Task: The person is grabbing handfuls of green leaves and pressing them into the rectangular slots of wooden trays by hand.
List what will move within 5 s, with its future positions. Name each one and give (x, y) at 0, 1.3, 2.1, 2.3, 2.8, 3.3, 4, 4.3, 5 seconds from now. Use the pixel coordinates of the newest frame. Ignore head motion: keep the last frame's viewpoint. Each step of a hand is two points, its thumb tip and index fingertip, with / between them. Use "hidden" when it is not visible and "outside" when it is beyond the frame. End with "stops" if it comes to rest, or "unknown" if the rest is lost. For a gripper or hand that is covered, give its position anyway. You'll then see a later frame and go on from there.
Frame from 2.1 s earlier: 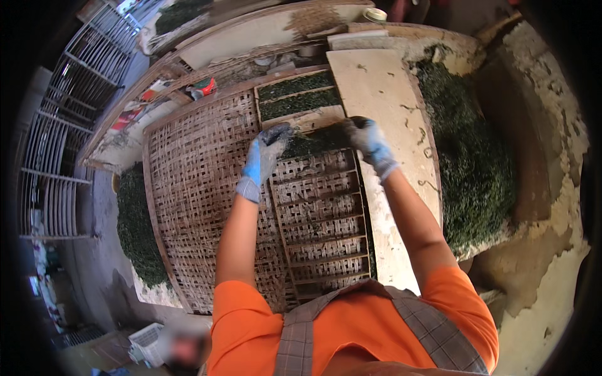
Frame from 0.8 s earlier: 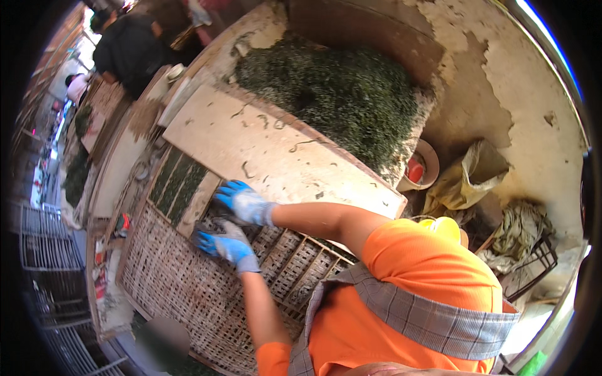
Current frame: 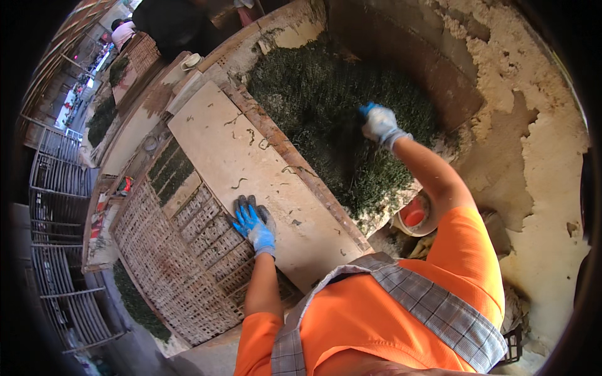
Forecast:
bunch of green leaves: hidden (305, 47) (299, 40) outside (282, 170) (194, 212) (225, 181) (227, 187) (226, 197)
left hand: (261, 209)/(251, 196) (340, 156)/(342, 143) outside unknown
right hand: (365, 124)/(359, 113) (328, 18)/(317, 10) (338, 146)/(326, 132) (352, 176)/(354, 173) (287, 137)/(275, 143) (215, 187)/(217, 182) (242, 136)/(244, 142) (280, 95)/(284, 91) (284, 99)/(283, 96)

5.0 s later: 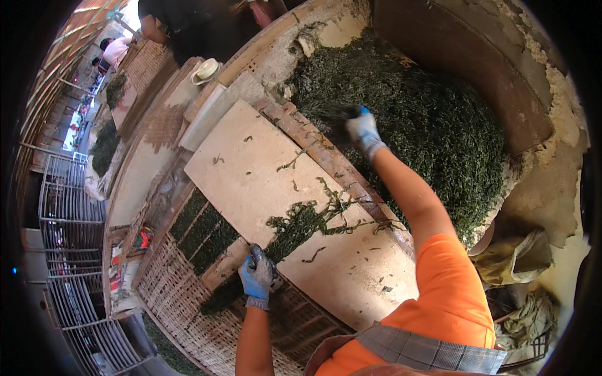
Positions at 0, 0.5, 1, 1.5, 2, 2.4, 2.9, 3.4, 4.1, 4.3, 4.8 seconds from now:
bunch of green leaves: (280, 244) (287, 228) (265, 247) (265, 247) (262, 252) (270, 240) (252, 258) (258, 257) (250, 252) (250, 261) (247, 253)
small tuft of green leaves: (339, 113) (381, 105) (219, 262) (241, 268) hidden hidden hidden hidden hidden hidden hidden
left hand: (249, 244)/(262, 258) (262, 235)/(270, 243) (225, 276)/(218, 256) (234, 283)/(228, 272) (239, 299)/(228, 286) (230, 292)/(214, 274) (235, 296)/(220, 281) (303, 254)/(278, 221) (222, 278)/(222, 265) (208, 282)/(208, 271) (251, 257)/(253, 247)
right hand: (345, 114)/(342, 109) (376, 104)/(375, 100) (234, 257)/(221, 254) (258, 258)/(252, 250) (268, 275)/(257, 256) (254, 290)/(235, 280) (250, 285)/(237, 272) (262, 279)/(263, 267) (261, 277)/(264, 270) (271, 280)/(269, 266) (244, 261)/(238, 252)

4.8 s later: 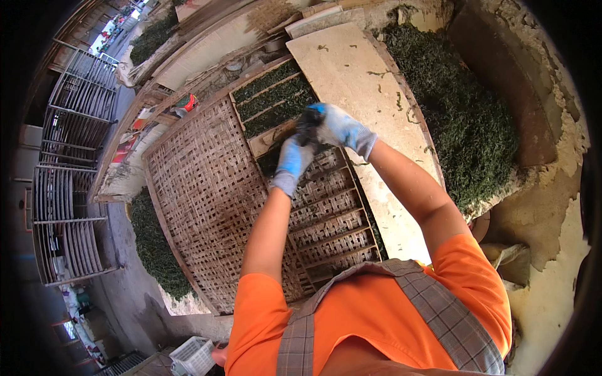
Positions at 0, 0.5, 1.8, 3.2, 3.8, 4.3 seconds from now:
wooden press block with handle: (273, 137) (273, 137) (273, 137) (289, 154) (303, 150) (303, 150)
bunch of green leaves: (299, 141) (311, 147) (305, 144) (311, 163) hidden hidden
left hand: (306, 142)/(310, 135) (300, 167)/(292, 149) (293, 173)/(276, 157) (287, 175)/(275, 164) (338, 182)/(324, 170) (400, 179)/(398, 162)
right hand: (313, 131)/(308, 123) (357, 161)/(357, 155) (318, 130)/(308, 122) (311, 144)/(302, 142) (394, 182)/(395, 180) (438, 162)/(435, 139)

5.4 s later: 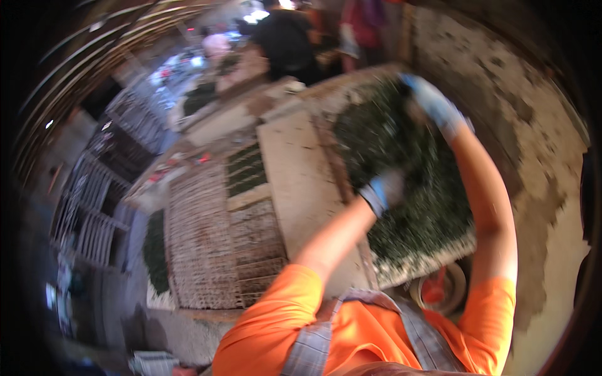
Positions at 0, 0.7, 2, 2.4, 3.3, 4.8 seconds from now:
bunch of green leaves: (409, 132) (391, 184) (340, 52) (346, 194) (269, 211) (256, 216)
left hand: (412, 165)/(421, 161) (383, 177)/(391, 180) outside (342, 190)/(344, 192) (244, 226)/(234, 218) (280, 206)/(283, 207)
right hand: (402, 102)/(396, 90) (412, 201)/(409, 193) (389, 240)/(389, 237) (349, 184)/(331, 178) (304, 187)/(303, 193) (332, 167)/(329, 162)

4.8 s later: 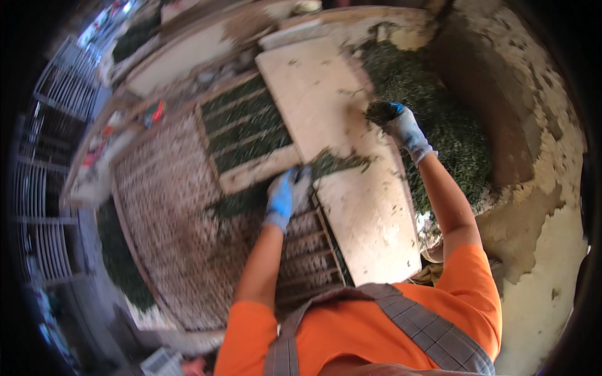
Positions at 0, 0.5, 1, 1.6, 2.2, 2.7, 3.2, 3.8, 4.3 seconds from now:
bunch of green leaves: (263, 193) (265, 189) (277, 186) (261, 195) (265, 191) (242, 206) (263, 194) (271, 188) (275, 184)
left hand: (303, 175)/(303, 174) (255, 200)/(241, 185) (265, 211)/(253, 190) (319, 186)/(318, 156) (228, 206)/(205, 194) (290, 240)/(278, 221) (283, 207)/(274, 195) (248, 204)/(235, 195) (231, 206)/(244, 201)
right hand: (378, 124)/(371, 115) (288, 195)/(283, 175) (304, 193)/(289, 179) (279, 209)/(283, 198) (303, 174)/(303, 163) (243, 205)/(219, 203) (259, 189)/(252, 184) (318, 185)/(308, 177) (323, 186)/(309, 181)

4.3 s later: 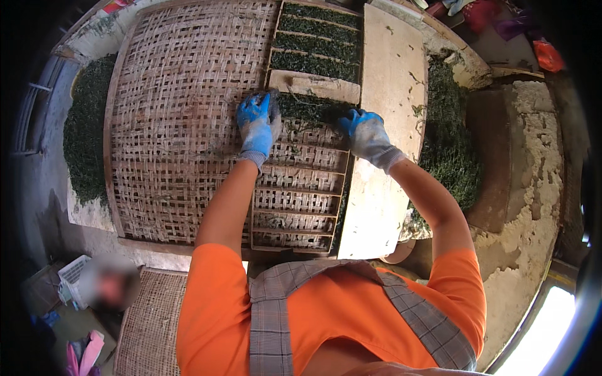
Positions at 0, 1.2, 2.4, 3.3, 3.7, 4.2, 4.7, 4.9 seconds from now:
wooden press block with handle: (314, 86) (308, 92) (314, 107) stops
bunch of green leaves: hidden hidden hidden (459, 167) (531, 140) (425, 195) (293, 123) (304, 130)
left hand: (248, 110)/(259, 113) (274, 110)/(270, 87) (369, 161)/(370, 146) (468, 148)/(470, 154) (574, 127)/(568, 126) (445, 194)/(437, 203) (240, 119)/(237, 102) (261, 126)/(245, 102)
right hand: (356, 135)/(343, 124) (325, 103)/(317, 87) (490, 173)/(493, 163) (435, 198)/(445, 186) (430, 179)/(435, 163) (444, 167)/(430, 157) (329, 109)/(322, 111) (344, 132)/(350, 130)

